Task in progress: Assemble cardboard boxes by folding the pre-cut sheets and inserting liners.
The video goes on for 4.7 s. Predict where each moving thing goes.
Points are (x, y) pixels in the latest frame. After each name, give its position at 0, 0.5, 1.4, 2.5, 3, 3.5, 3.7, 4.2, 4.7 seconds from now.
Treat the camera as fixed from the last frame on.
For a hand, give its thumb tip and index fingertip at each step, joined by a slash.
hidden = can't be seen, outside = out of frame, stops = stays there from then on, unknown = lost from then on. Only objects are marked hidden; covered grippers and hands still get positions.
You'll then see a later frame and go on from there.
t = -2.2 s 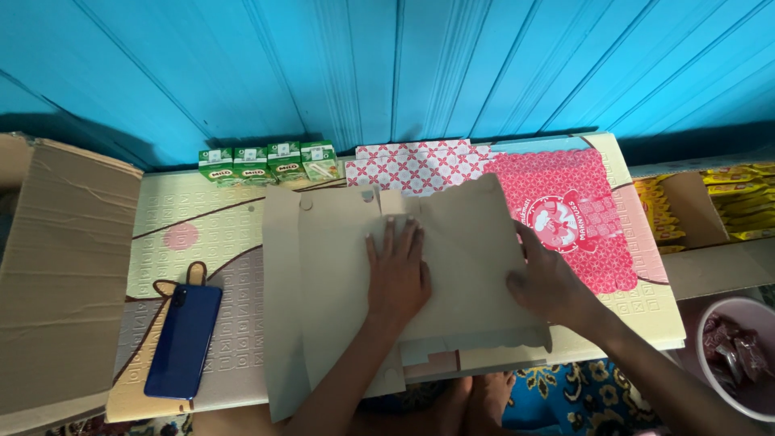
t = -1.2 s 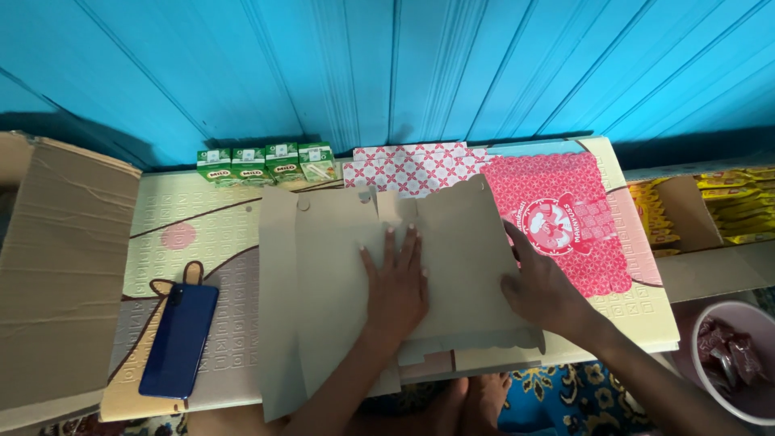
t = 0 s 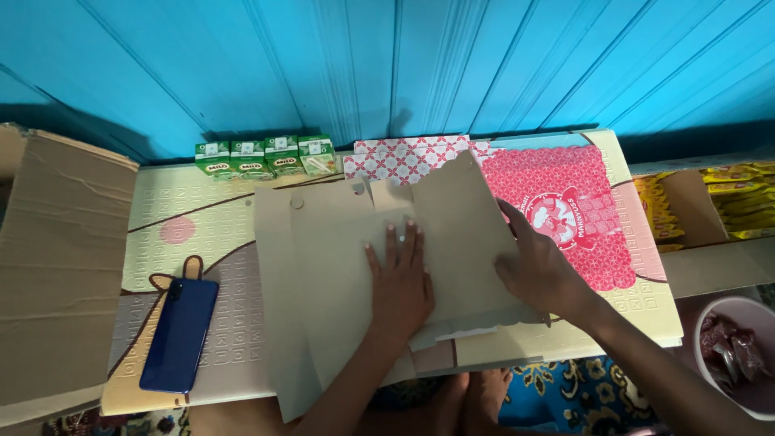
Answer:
pre-cut cardboard box sheet, pink outside and plain inside: (396, 272) (398, 270) (397, 273) (393, 273) (392, 272) (392, 271) (396, 273) (399, 271) (410, 292)
left hand: (423, 270)/(420, 231) (433, 295)/(424, 257) (434, 296)/(425, 257) (436, 310)/(421, 258) (438, 311)/(423, 259) (439, 314)/(426, 258) (444, 313)/(426, 257) (491, 433)/(485, 369) (412, 326)/(417, 289)
right hand: (501, 262)/(496, 201) (513, 256)/(515, 212) (500, 285)/(508, 214) (498, 287)/(496, 217) (492, 283)/(490, 215) (500, 276)/(496, 214) (504, 269)/(503, 213) (525, 231)/(498, 188) (479, 202)/(472, 163)

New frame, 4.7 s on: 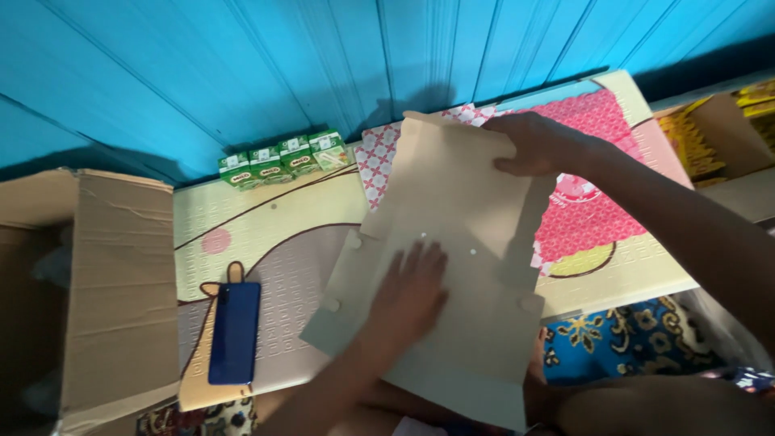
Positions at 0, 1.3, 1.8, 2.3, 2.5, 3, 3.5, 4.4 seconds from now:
left hand: (447, 292)/(447, 257) (434, 269)/(431, 230) (446, 265)/(440, 232) (460, 264)/(454, 237) (464, 266)/(461, 236) (477, 266)/(474, 239) (493, 272)/(488, 245) (518, 286)/(511, 245)
right hand: (495, 164)/(483, 127) (481, 148)/(470, 131) (492, 154)/(467, 131) (491, 157)/(469, 143) (490, 154)/(469, 143) (490, 163)/(465, 149) (513, 173)/(468, 133) (543, 177)/(496, 136)

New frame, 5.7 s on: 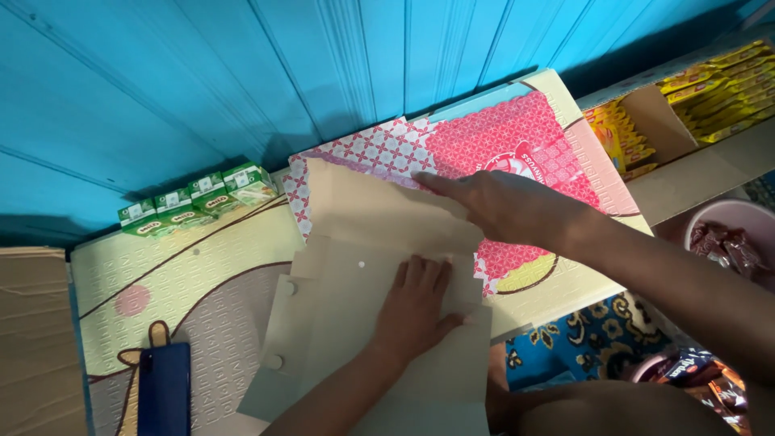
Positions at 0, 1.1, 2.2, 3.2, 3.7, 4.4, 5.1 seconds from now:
left hand: (463, 316)/(447, 265) (394, 298)/(376, 248) (383, 294)/(355, 249) (381, 292)/(362, 252) (381, 292)/(371, 255) (383, 293)/(384, 260) (395, 287)/(398, 265)
right hand: (479, 218)/(423, 179) (445, 195)/(437, 162) (429, 204)/(429, 194) (431, 204)/(429, 191) (430, 211)/(429, 200) (427, 223)/(424, 210) (428, 238)/(425, 224)

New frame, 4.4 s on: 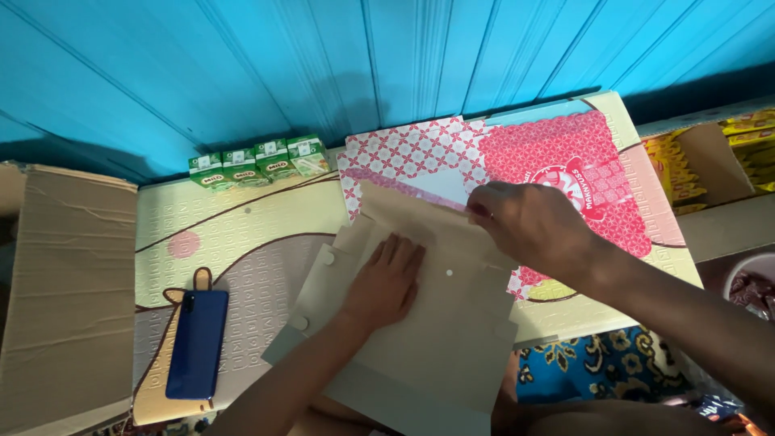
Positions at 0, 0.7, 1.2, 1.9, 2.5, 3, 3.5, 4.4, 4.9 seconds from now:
pre-cut cardboard box sheet, pink outside and plain inside: (417, 277) (416, 278) (420, 277) (419, 279) (419, 278) (388, 273) (367, 279) (365, 326) (417, 254)
left hand: (416, 282)/(420, 250) (427, 279)/(432, 258) (443, 286)/(444, 268) (467, 306)/(468, 269) (455, 339)/(449, 292) outside/(248, 423) outside (413, 405)/(383, 387) unknown
right hand: (475, 219)/(474, 206) (475, 233)/(473, 219) (474, 230)/(471, 217) (476, 240)/(470, 222) (508, 189)/(503, 186) (509, 231)/(521, 227) (478, 298)/(489, 256) unknown

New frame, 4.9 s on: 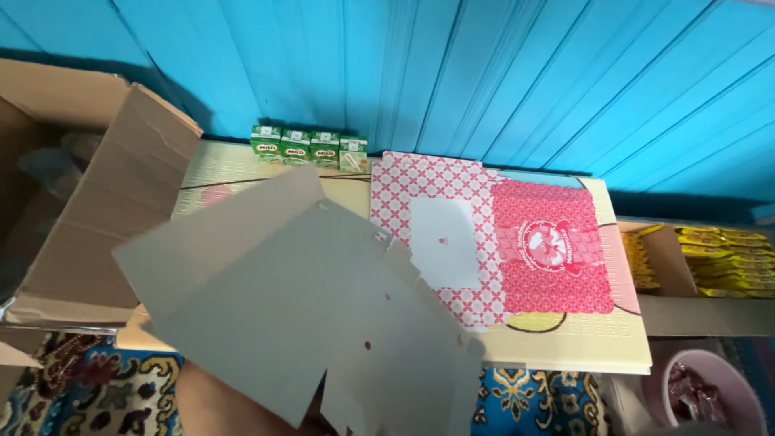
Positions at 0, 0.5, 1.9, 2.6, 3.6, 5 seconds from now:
pre-cut cardboard box sheet, pink outside and plain inside: (416, 269) (456, 236) (472, 270) (480, 268) (486, 268) (505, 271)

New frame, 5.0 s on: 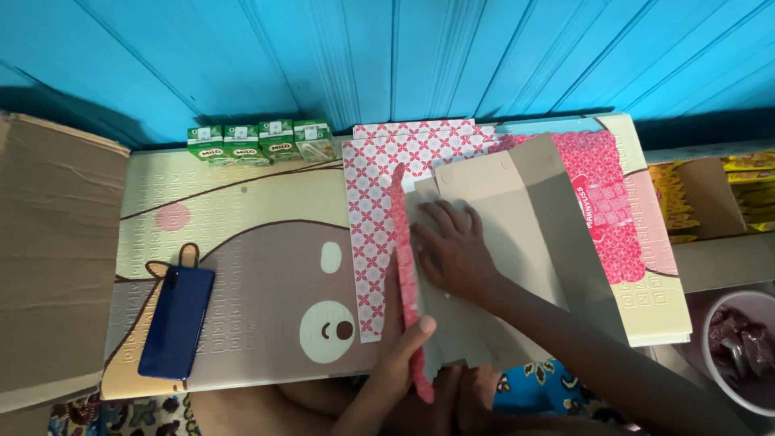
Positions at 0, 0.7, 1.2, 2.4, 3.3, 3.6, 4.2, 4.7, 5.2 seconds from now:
pre-cut cardboard box sheet, pink outside and plain inside: (496, 266) (491, 263) (502, 262) (490, 254) (483, 251) (492, 252) (467, 252) (473, 252) (464, 250)
left hand: (430, 318)/(396, 258) (419, 318)/(396, 273) (448, 315)/(410, 252) (427, 299)/(397, 232) (412, 296)/(383, 245) (445, 291)/(407, 231) (366, 299)/(382, 270) (404, 289)/(390, 244) (380, 318)/(371, 284)
right hand: (413, 253)/(410, 225) (424, 257)/(416, 242) (409, 271)/(408, 227) (407, 263)/(405, 221) (417, 268)/(409, 238) (415, 273)/(406, 237) (419, 279)/(414, 258) (419, 284)/(413, 262) (419, 289)/(411, 256)

